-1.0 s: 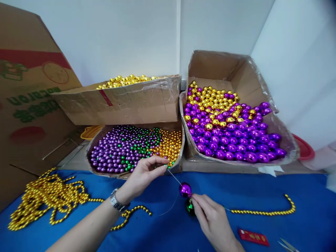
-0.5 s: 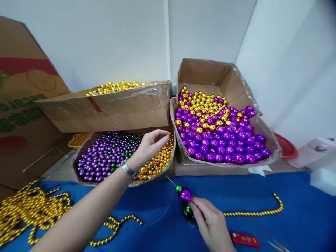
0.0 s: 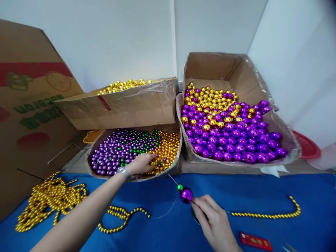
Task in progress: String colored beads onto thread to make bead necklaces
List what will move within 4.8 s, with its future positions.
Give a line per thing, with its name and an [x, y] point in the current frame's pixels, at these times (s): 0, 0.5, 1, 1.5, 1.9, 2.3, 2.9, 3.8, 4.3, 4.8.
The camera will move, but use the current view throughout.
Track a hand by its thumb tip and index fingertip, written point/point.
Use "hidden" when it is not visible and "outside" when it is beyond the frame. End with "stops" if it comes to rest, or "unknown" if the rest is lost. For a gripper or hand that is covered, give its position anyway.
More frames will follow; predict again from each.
bead necklace strand on thread: [195, 212] [190, 209] [193, 212] [190, 214] [185, 212] [191, 211] [190, 210] [187, 220] [181, 213] [183, 218]
long beading needle: [174, 180] [171, 176] [171, 183] [173, 189] [174, 191] [176, 168] [171, 168] [163, 171] [163, 172] [166, 177]
small green bead: [180, 188] [178, 184] [175, 188] [175, 191] [176, 194] [184, 186] [181, 184] [174, 189] stops
large gold bead: hidden [158, 166] [161, 176] [164, 184] [165, 185] [179, 175] [175, 175] [168, 179] [168, 179] [170, 184]
small purple bead: hidden hidden hidden hidden hidden hidden hidden [154, 166] [153, 168] [162, 179]
right hand: [197, 207]/[189, 202] [195, 207]/[188, 201] [195, 209]/[187, 202] [192, 210]/[185, 205] [188, 211]/[187, 195] [194, 206]/[196, 190] [193, 204]/[192, 190] [190, 209]/[188, 194] [190, 209]/[188, 194] [190, 203]/[185, 191]

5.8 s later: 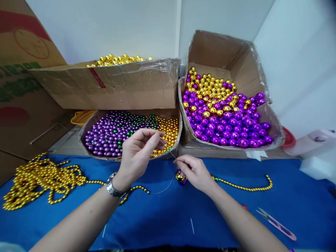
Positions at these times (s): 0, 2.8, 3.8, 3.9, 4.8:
bead necklace strand on thread: [185, 178] [194, 177] stops
long beading needle: [169, 151] [147, 180] [153, 185] [156, 185] [164, 185]
large gold bead: [180, 176] hidden [178, 204] stops
large green bead: hidden hidden [127, 168] [134, 170] [144, 176]
right hand: [180, 162]/[174, 163] [168, 200]/[159, 194] [173, 202]/[163, 196] [172, 200]/[163, 195] [178, 196]/[169, 189]

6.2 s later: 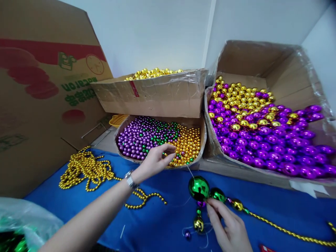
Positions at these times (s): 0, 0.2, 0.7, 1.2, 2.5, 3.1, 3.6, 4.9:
long beading needle: [191, 172] [196, 171] [198, 169] [192, 170] [211, 177] [211, 176] [197, 180] [197, 192]
large green bead: [199, 188] [204, 188] [207, 184] [201, 185] [196, 204] stops
small gold bead: hidden hidden hidden [187, 160] [213, 199] [215, 205] [210, 211] [209, 213]
large purple bead: hidden hidden hidden hidden [234, 140] [217, 144] [182, 161] [186, 178]
left hand: [174, 155]/[176, 152] [179, 151]/[179, 151] [188, 147]/[188, 147] [187, 160]/[187, 155] [241, 145]/[235, 144] [225, 149]/[226, 141] [187, 167]/[187, 154] [190, 186]/[187, 162]
right hand: [210, 211]/[205, 204] [216, 212]/[211, 204] [219, 208]/[212, 199] [216, 207]/[208, 200] [219, 200]/[208, 195] [225, 206]/[214, 196] [216, 210]/[208, 197] [213, 212]/[204, 201]

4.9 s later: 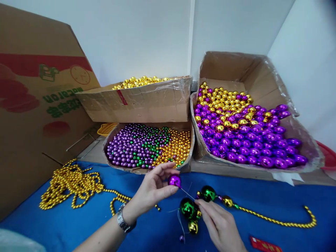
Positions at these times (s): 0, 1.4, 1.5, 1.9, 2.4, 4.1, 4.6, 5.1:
long beading needle: [188, 194] [188, 200] [188, 200] [188, 200] [180, 185] [179, 172] [186, 172] [193, 173]
small gold bead: [199, 213] hidden hidden hidden hidden hidden hidden [209, 209]
large purple bead: [174, 181] [174, 187] [172, 186] [177, 192] [192, 199] [193, 192] [200, 192] [207, 191]
small green bead: hidden hidden hidden hidden hidden [183, 177] [192, 180] [201, 183]
large gold bead: hidden hidden hidden hidden hidden hidden [225, 121] [204, 132]
left hand: [177, 188]/[175, 165] [176, 194]/[176, 179] [176, 194]/[176, 179] [180, 203]/[180, 184] [141, 164]/[144, 165] [180, 168]/[180, 155] [229, 125]/[226, 122] [206, 129]/[208, 125]
right hand: [203, 212]/[195, 203] [201, 216]/[193, 212] [201, 216]/[193, 210] [202, 216]/[193, 209] [203, 213]/[195, 208] [202, 205]/[196, 209] unknown

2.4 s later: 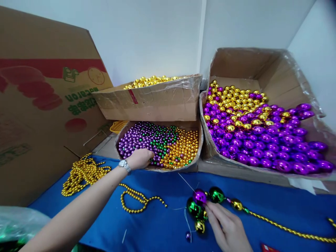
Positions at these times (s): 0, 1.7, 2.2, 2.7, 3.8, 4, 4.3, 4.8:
long beading needle: [187, 183] [187, 169] [194, 170] [201, 171] [187, 179] [186, 180] stops
large purple bead: [200, 197] [201, 190] [208, 190] [215, 190] [198, 194] stops
small green bead: hidden [191, 175] [200, 178] [209, 182] [190, 184] stops
large gold bead: hidden hidden [236, 120] [213, 130] [182, 171] [181, 172] [181, 173] [181, 176]
left hand: [150, 160]/[152, 161] [188, 166]/[189, 153] [240, 124]/[237, 121] [216, 127]/[218, 123] [182, 175]/[182, 164] [181, 176]/[181, 165] [183, 178]/[181, 167] [184, 182]/[182, 169]
right hand: [210, 212]/[202, 206] [210, 204]/[203, 207] unknown

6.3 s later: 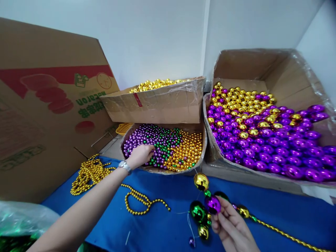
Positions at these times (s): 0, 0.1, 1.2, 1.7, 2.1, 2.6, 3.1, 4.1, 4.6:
bead necklace strand on thread: [220, 200] [219, 199] [221, 198] [221, 198] [216, 200] [223, 199] [222, 212] [247, 227] [224, 193]
long beading needle: [196, 172] [193, 170] [181, 172] [180, 174] [185, 170] [210, 185] [235, 203] hidden hidden
small gold bead: hidden hidden hidden hidden hidden [212, 218] hidden hidden [219, 226]
large purple bead: [213, 205] [210, 203] [204, 203] [201, 200] [202, 193] [230, 226] [223, 228] [229, 231] [232, 232]
small green bead: [207, 194] [204, 192] [196, 192] [193, 191] [198, 187] [225, 216] hidden hidden [245, 236]
large gold bead: [201, 182] [198, 180] [187, 181] [185, 181] [192, 180] [218, 203] [237, 236] hidden [256, 236]
small purple bead: hidden hidden [178, 167] [180, 176] [187, 173] [213, 192] [224, 201] outside [276, 243]
left hand: [153, 152]/[154, 153] [156, 154]/[156, 156] [177, 165]/[178, 162] [180, 173]/[179, 169] [187, 169]/[185, 168] [214, 187]/[212, 187] [245, 204]/[245, 205] unknown
right hand: [219, 212]/[215, 198] [219, 211]/[214, 198] [214, 208]/[209, 198] [210, 210]/[206, 198] [209, 198]/[205, 188] [234, 229]/[225, 214] [242, 223]/[232, 213] unknown

